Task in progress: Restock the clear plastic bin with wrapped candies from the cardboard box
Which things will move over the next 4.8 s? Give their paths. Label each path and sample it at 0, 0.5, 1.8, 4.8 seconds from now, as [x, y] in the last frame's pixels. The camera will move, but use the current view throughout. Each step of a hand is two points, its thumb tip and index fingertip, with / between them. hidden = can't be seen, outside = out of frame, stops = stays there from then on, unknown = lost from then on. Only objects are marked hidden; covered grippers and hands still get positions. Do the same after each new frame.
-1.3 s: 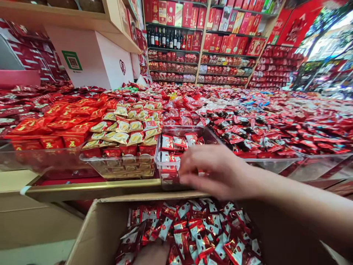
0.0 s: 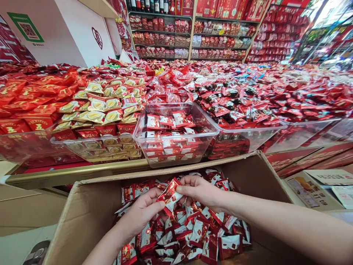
left hand: [166, 202]/[168, 203] [166, 221]/[168, 207] [164, 202]/[165, 201] [165, 204]/[167, 207]
right hand: [176, 189]/[179, 191] [198, 195]/[197, 193] [171, 219]/[175, 221] [205, 205]/[198, 206]

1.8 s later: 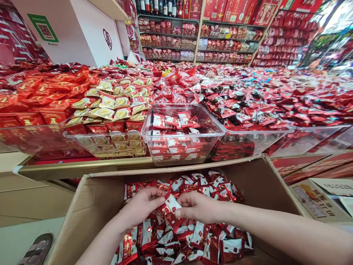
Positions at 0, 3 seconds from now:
right hand: [174, 216]/[178, 218] [207, 205]/[200, 206]

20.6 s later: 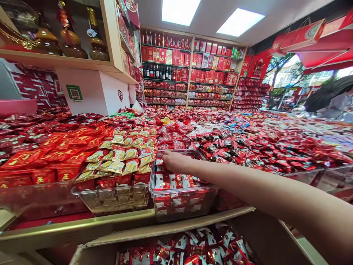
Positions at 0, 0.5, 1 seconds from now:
right hand: [167, 164]/[166, 164] [167, 164]/[166, 163] outside/[187, 257]

